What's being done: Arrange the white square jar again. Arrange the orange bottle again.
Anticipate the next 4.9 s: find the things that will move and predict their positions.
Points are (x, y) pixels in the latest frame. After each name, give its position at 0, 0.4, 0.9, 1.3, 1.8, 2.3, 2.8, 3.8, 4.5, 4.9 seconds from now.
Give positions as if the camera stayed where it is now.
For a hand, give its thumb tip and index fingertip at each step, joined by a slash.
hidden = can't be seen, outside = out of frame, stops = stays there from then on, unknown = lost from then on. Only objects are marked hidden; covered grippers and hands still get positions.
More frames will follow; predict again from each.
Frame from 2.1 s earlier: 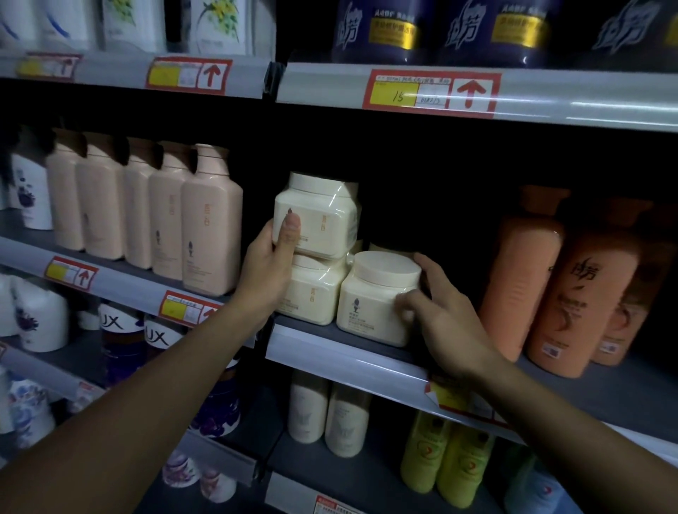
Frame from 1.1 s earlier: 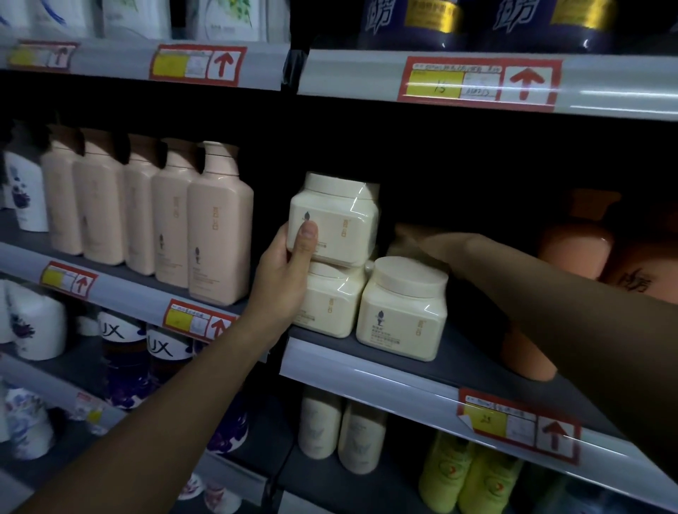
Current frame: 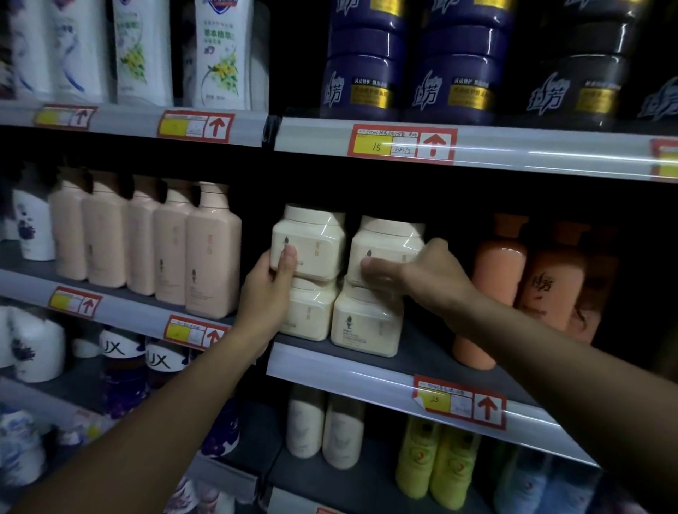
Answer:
orange pump bottle: (551, 286) (551, 286) (551, 286) (551, 286) (551, 286) (551, 286) (551, 286) (553, 298) stops
left hand: (288, 246)/(298, 251) (291, 247)/(303, 251) (291, 247)/(304, 252) (288, 247)/(299, 256) (261, 246)/(294, 255) (254, 269)/(266, 267) (380, 305)/(380, 290) (523, 324)/(462, 286) (503, 325)/(460, 294) (503, 325)/(469, 297)
right hand: (359, 263)/(392, 262) (369, 283)/(407, 263) (363, 284)/(403, 260) (357, 283)/(402, 260) (362, 301)/(391, 266) (384, 330)/(413, 279) (491, 346)/(496, 318) (519, 338)/(562, 324) (529, 351)/(558, 332) (530, 347)/(560, 329)

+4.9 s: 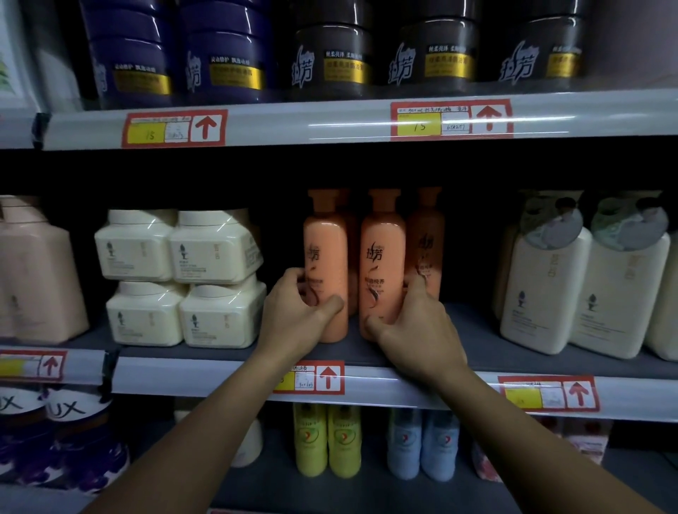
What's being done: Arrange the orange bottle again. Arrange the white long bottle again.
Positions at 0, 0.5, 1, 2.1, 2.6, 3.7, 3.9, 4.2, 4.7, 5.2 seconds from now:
orange pump bottle: (325, 267) (330, 269) (333, 268) (332, 267) (333, 268) (338, 268) stops
orange pump bottle: (426, 247) (426, 247) (426, 247) (425, 260) (423, 267) (428, 268) stops
left hand: (344, 296)/(317, 274) (344, 304)/(316, 277) (349, 303)/(320, 276) (350, 299)/(318, 272) (353, 300)/(320, 276) (355, 301)/(312, 264) (356, 309)/(316, 272) (364, 315)/(335, 281) (507, 341)/(504, 310) (577, 323)/(503, 264)
right hand: (364, 312)/(395, 290) (364, 319)/(392, 294) (357, 318)/(388, 283) (407, 311)/(432, 289) (408, 325)/(430, 299) (419, 323)/(443, 306) (430, 324)/(452, 305) (468, 329)/(483, 302) (587, 340)/(587, 331) (635, 322)/(672, 301)

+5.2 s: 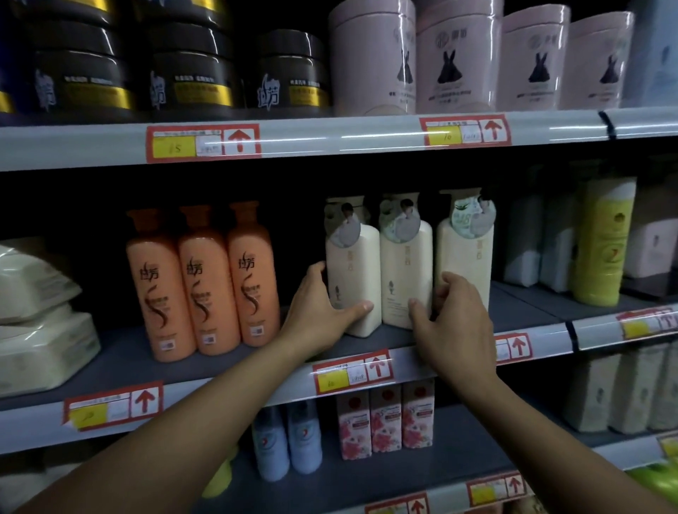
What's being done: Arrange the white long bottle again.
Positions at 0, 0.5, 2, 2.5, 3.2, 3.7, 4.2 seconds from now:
tall white pump bottle: (465, 252) (465, 252) (465, 252) (460, 257) (452, 259) stops
left hand: (373, 308)/(328, 263) (376, 299)/(327, 269) (382, 302)/(326, 277) stops
right hand: (414, 300)/(439, 279) (400, 295)/(429, 285) (426, 291)/(429, 279) (443, 291)/(476, 273) (449, 292)/(455, 276) (444, 292)/(449, 274) (445, 292)/(458, 286)

